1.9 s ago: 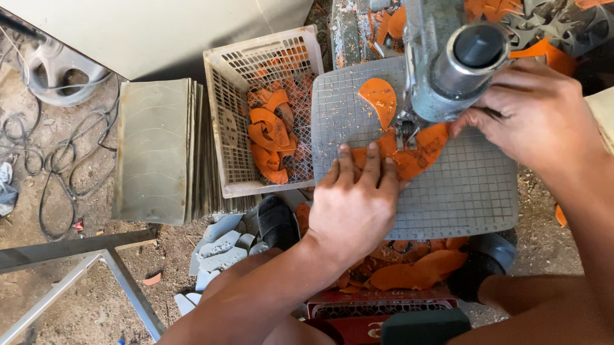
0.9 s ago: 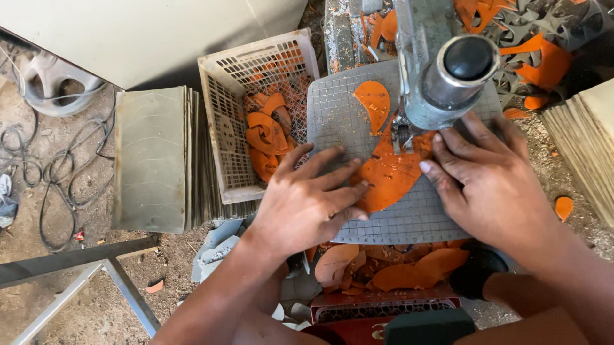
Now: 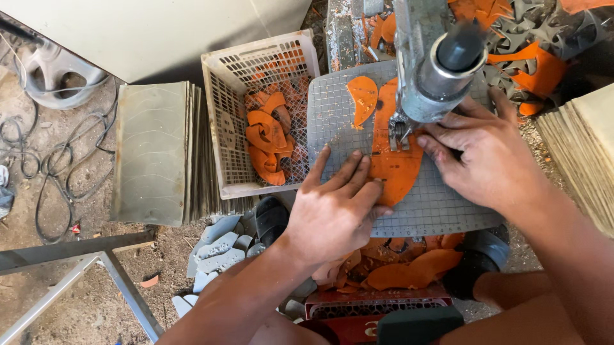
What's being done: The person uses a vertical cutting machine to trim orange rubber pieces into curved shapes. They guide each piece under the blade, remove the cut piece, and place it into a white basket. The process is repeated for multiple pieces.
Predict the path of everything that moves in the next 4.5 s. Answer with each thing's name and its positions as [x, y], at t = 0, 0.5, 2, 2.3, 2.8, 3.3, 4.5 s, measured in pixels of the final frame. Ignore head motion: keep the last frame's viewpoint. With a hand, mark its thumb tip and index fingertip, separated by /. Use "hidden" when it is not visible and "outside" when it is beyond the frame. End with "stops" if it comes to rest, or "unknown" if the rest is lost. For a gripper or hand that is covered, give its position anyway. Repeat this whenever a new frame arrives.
curved orange rubber piece: [395, 151] [396, 146] [392, 137] [390, 133] [386, 124] [383, 118] [379, 112]
left hand: [385, 207]/[370, 192] [400, 208]/[380, 192] [379, 163]/[366, 143] [373, 155]/[366, 143] [378, 153]/[363, 137] [378, 151]/[360, 137] [377, 145]/[357, 130]
right hand: [429, 148]/[422, 136] [425, 140]/[423, 131] [398, 202]/[418, 177] [405, 199]/[420, 173] [427, 187]/[440, 173] [437, 171]/[448, 164] [443, 153]/[454, 141]

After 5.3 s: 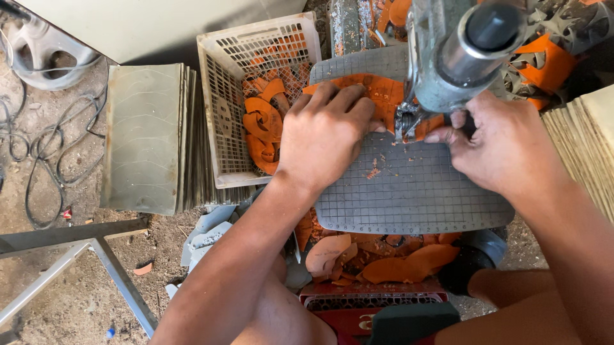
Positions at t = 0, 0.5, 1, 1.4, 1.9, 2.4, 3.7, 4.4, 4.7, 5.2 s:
curved orange rubber piece: [381, 94] [380, 90] [375, 77] [296, 52] [261, 110] stops
curved orange rubber piece: hidden hidden hidden hidden hidden [379, 267] [473, 160] [432, 164] stops
left hand: [378, 127]/[360, 114] [377, 124]/[360, 110] [378, 126]/[357, 98] [240, 66]/[219, 55] [244, 105]/[237, 103] [260, 113]/[246, 106] [439, 258]/[410, 197] [387, 206]/[385, 183] [394, 207]/[387, 182] [395, 206]/[388, 180]
right hand: [449, 130]/[464, 125] [442, 133]/[464, 132] [450, 106]/[452, 99] [427, 149]/[435, 123] [336, 259]/[337, 230] [384, 259]/[380, 252] [466, 185]/[470, 163] [481, 182]/[464, 153] [486, 169]/[469, 135] [490, 161]/[469, 128]

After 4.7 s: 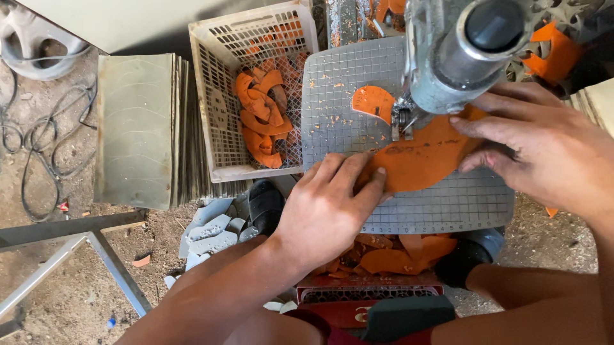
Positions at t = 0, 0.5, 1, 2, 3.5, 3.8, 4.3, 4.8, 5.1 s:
curved orange rubber piece: [424, 156] [425, 154] [422, 149] [418, 143] [408, 138] [407, 133] [410, 130] [404, 131] [397, 133]
left hand: [384, 200]/[377, 174] [385, 198]/[378, 172] [373, 179]/[368, 157] [355, 147]/[357, 125] [404, 183]/[364, 130] [402, 169]/[361, 116] [384, 146]/[368, 95] [376, 159]/[364, 122] [424, 183]/[372, 154]
right hand: [482, 159]/[464, 124] [486, 152]/[464, 117] [476, 162]/[466, 123] [442, 181]/[467, 142] [461, 195]/[456, 174] [435, 198]/[441, 181] [403, 196]/[420, 172] [426, 183]/[427, 152] [443, 150]/[428, 118]

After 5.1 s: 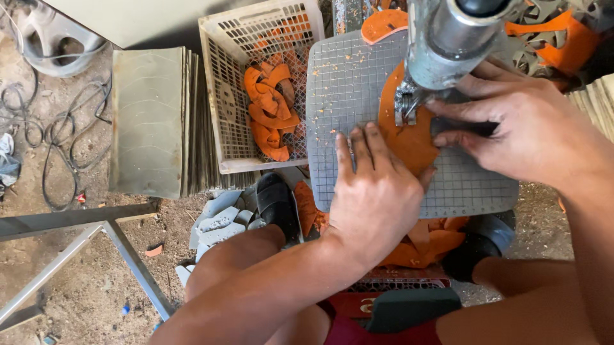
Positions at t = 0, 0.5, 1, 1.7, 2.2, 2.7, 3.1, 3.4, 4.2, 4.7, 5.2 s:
curved orange rubber piece: [405, 125] [407, 120] [408, 110] [412, 101] [412, 93] [408, 83] [405, 74] [405, 71] [330, 23] [264, 114] [264, 114]
curved orange rubber piece: hidden hidden hidden hidden hidden hidden hidden hidden [330, 247] [330, 247] [341, 252]
left hand: [432, 174]/[379, 145] [421, 170]/[379, 138] [408, 163]/[377, 123] [399, 149]/[379, 98] [397, 134]/[391, 92] [398, 127]/[387, 93] [394, 120]/[396, 93] [394, 121]/[397, 95] [297, 60]/[287, 55] [238, 108]/[228, 111] [257, 125]/[245, 117]
right hand: [451, 142]/[436, 110] [444, 140]/[439, 103] [433, 142]/[439, 106] [439, 119]/[445, 99] [442, 111]/[451, 97] [445, 106]/[456, 97] [452, 104]/[466, 101] [454, 105]/[462, 96] [483, 111]/[489, 93] [394, 206]/[397, 186] [355, 246]/[355, 237]

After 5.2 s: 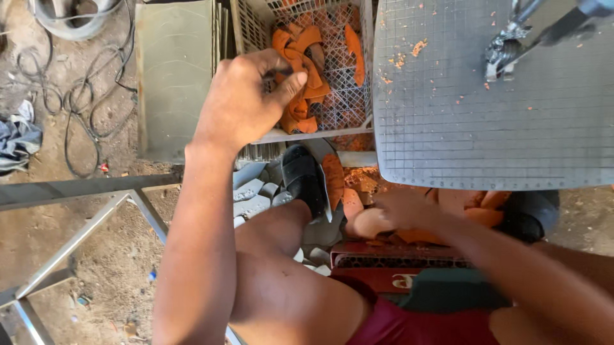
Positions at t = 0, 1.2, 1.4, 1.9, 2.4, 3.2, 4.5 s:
curved orange rubber piece: [372, 222] outside [579, 117] [563, 95] [561, 88] [554, 84] [549, 80]
left hand: [303, 78]/[287, 70] [485, 193]/[478, 137] [474, 184]/[470, 137] [457, 159]/[457, 123] [470, 154]/[462, 122] [447, 135]/[450, 105] [433, 94]/[432, 68]
right hand: [382, 217]/[382, 208] [532, 217]/[516, 182] [555, 174]/[549, 135] [543, 141]/[561, 86] [553, 129]/[566, 73] [553, 126]/[561, 75] [516, 134]/[569, 92]

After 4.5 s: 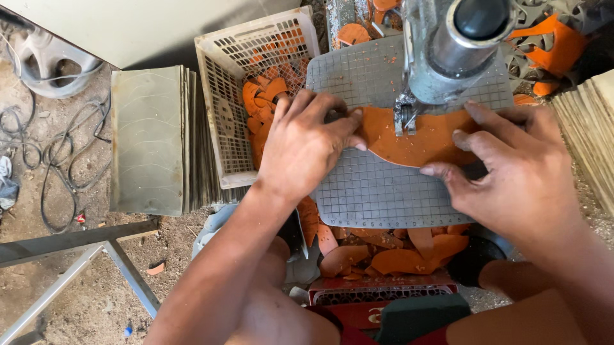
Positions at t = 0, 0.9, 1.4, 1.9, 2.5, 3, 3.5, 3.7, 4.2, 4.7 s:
curved orange rubber piece: [417, 139] [410, 138] [407, 136] [408, 132] [409, 130] [406, 130] [403, 127] [403, 125] [404, 117] [405, 108]
left hand: [362, 142]/[359, 121] [384, 181]/[362, 141] [405, 176]/[362, 121] [399, 156]/[363, 105] [384, 133]/[372, 82] [381, 113]/[379, 65] [418, 175]/[370, 136] [410, 172]/[371, 134] [400, 163]/[373, 117] [387, 146]/[378, 107]
right hand: [435, 173]/[466, 137] [472, 171]/[464, 151] [456, 199]/[451, 166] [435, 200]/[441, 167] [402, 186]/[421, 159] [386, 177]/[412, 152] [446, 157]/[429, 118] [440, 157]/[433, 120] [429, 146]/[433, 108] [426, 137]/[432, 106]

